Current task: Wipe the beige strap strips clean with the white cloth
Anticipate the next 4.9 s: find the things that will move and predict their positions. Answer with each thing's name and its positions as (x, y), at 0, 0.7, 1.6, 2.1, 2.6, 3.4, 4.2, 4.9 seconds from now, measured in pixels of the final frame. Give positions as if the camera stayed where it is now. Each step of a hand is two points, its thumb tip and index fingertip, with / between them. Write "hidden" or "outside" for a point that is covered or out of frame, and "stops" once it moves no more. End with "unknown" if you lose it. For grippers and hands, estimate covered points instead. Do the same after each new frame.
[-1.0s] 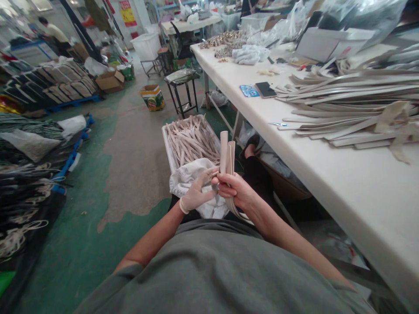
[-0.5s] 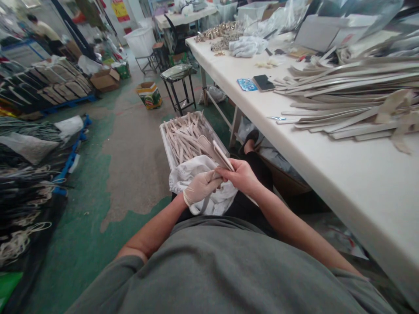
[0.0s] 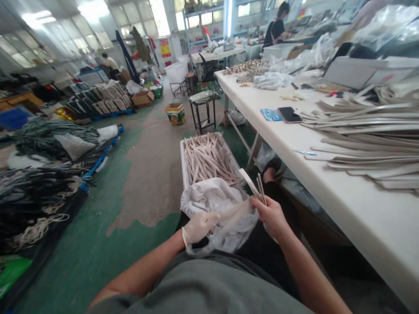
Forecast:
bunch of beige straps: (263, 194) (280, 213) (283, 213) (284, 214) (235, 211) (222, 191) (256, 156) (270, 155)
beige strap: (229, 214) (218, 119) hidden hidden hidden hidden hidden hidden
clear plastic sleeve: hidden hidden hidden hidden hidden (207, 194) (231, 187) (238, 186)
right hand: (251, 195)/(255, 203) (274, 214)/(273, 215) (276, 214)/(272, 214) (275, 214)/(271, 214) (229, 215)/(221, 221) (208, 195)/(212, 195) (240, 158)/(244, 159) (256, 156)/(259, 158)

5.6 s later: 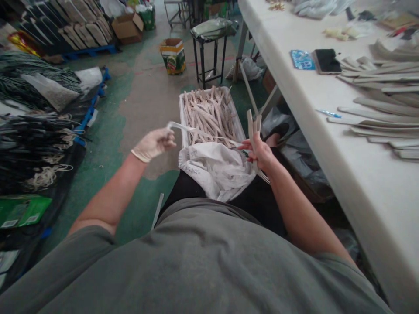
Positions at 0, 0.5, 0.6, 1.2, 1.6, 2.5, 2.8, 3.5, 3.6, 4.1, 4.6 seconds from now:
bunch of beige straps: (255, 144) (256, 162) (260, 165) (248, 184) (238, 179) (206, 166) (215, 164) (221, 166) (216, 162) (221, 171) (245, 177)
beige strap: hidden hidden hidden (224, 181) (222, 177) (183, 165) (193, 166) (204, 168) (203, 167) (206, 169) (206, 177)
clear plastic sleeve: (193, 131) (166, 147) (167, 158) (207, 173) (209, 173) (161, 164) (167, 166) (194, 168) (196, 167) (200, 169) (197, 176)
left hand: (167, 130)/(169, 136) (194, 145)/(194, 153) (201, 152)/(201, 159) (209, 163)/(209, 168) (215, 168)/(213, 173) (190, 162)/(196, 166) (188, 161)/(195, 162) (195, 160)/(204, 162) (197, 161)/(207, 163) (199, 163)/(206, 162) (187, 166)/(198, 168)
right hand: (252, 129)/(243, 143) (240, 166)/(238, 174) (243, 169)/(241, 177) (237, 187)/(240, 194) (232, 181)/(236, 190) (202, 170)/(212, 180) (204, 169)/(216, 178) (211, 171)/(220, 180) (208, 170)/(215, 177) (211, 175)/(208, 166) (225, 180)/(222, 182)

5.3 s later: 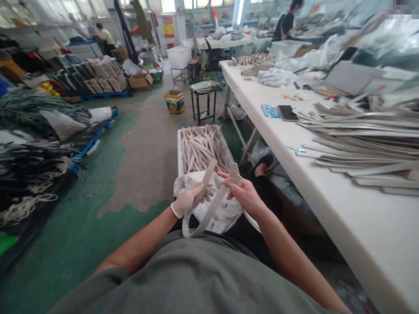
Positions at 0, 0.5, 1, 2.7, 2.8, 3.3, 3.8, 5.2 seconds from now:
bunch of beige straps: (236, 179) (269, 167) hidden hidden (261, 190) (222, 191) (232, 225) (232, 167)
beige strap: (203, 220) (232, 192) (229, 205) hidden hidden hidden hidden hidden
clear plastic sleeve: (203, 220) (232, 192) (213, 201) hidden hidden hidden hidden hidden
clear plastic sleeve: hidden hidden hidden hidden hidden hidden (211, 214) (218, 186)
left hand: (203, 183)/(209, 187) (223, 210)/(219, 218) (191, 178)/(193, 180) (201, 169)/(207, 166) (203, 171)/(212, 167) (207, 186)/(210, 175) (199, 193)/(210, 202) (215, 196)/(215, 200)
right hand: (224, 181)/(220, 185) (248, 169)/(242, 170) unknown

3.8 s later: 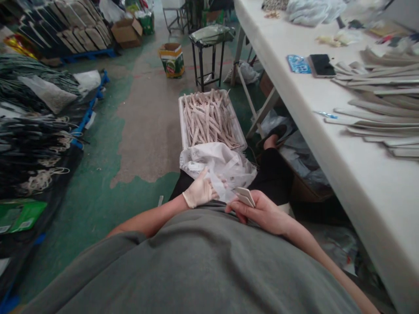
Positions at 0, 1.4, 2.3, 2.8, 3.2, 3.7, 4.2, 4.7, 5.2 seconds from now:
bunch of beige straps: (246, 198) (246, 137) (244, 134) (242, 136) (239, 136) (246, 133) (244, 133) (245, 138) (229, 177)
clear plastic sleeve: (219, 186) (228, 159) (229, 160) (229, 164) (228, 164) (231, 160) (231, 160) (224, 163) (219, 170)
left hand: (207, 165)/(219, 174) (225, 169)/(225, 172) (231, 188)/(223, 189) (229, 193)/(227, 192) (231, 197)/(226, 195) (228, 194)/(224, 192) (227, 194)/(230, 192) (230, 179)/(225, 183) (219, 157)/(216, 160)
right hand: (230, 203)/(231, 218) (234, 144)/(236, 148) (234, 141)/(235, 145) (233, 142)/(234, 146) (232, 142)/(233, 147) (236, 138)/(236, 144) (236, 137)/(236, 144) (233, 142)/(234, 152) (218, 185)/(223, 192)

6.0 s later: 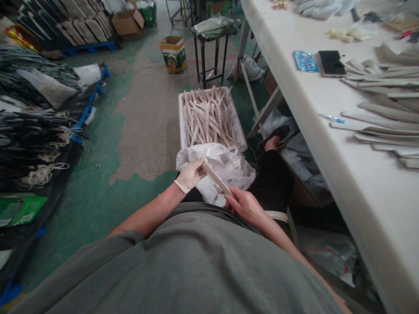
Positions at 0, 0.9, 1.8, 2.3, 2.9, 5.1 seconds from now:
bunch of beige straps: (230, 195) (205, 174) (216, 172) (208, 171) (214, 184) (341, 188)
beige strap: (217, 179) (124, 145) (195, 172) (196, 173) (205, 182) (216, 98)
clear plastic sleeve: (203, 167) outside (176, 170) (183, 169) (198, 182) (216, 98)
left hand: (206, 158)/(203, 162) (92, 129)/(100, 133) (186, 167)/(183, 172) (196, 169)/(192, 172) (197, 177)/(204, 178) (214, 101)/(207, 104)
right hand: (223, 195)/(221, 198) (197, 175)/(201, 186) (206, 176)/(204, 171) (204, 171)/(202, 172) (205, 180)/(196, 182) (312, 178)/(291, 164)

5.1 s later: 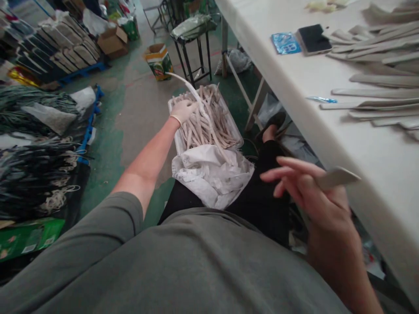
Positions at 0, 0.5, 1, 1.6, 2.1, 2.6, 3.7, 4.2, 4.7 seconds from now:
bunch of beige straps: (331, 181) hidden hidden (245, 147) (255, 153) (254, 154) (225, 189) (219, 178) (222, 197)
clear plastic sleeve: hidden hidden hidden (232, 153) (247, 151) (246, 153) (215, 189) (213, 193) (76, 156)
left hand: (197, 104)/(191, 108) (230, 168)/(225, 168) (221, 157)/(221, 163) (227, 171)/(225, 178) unknown

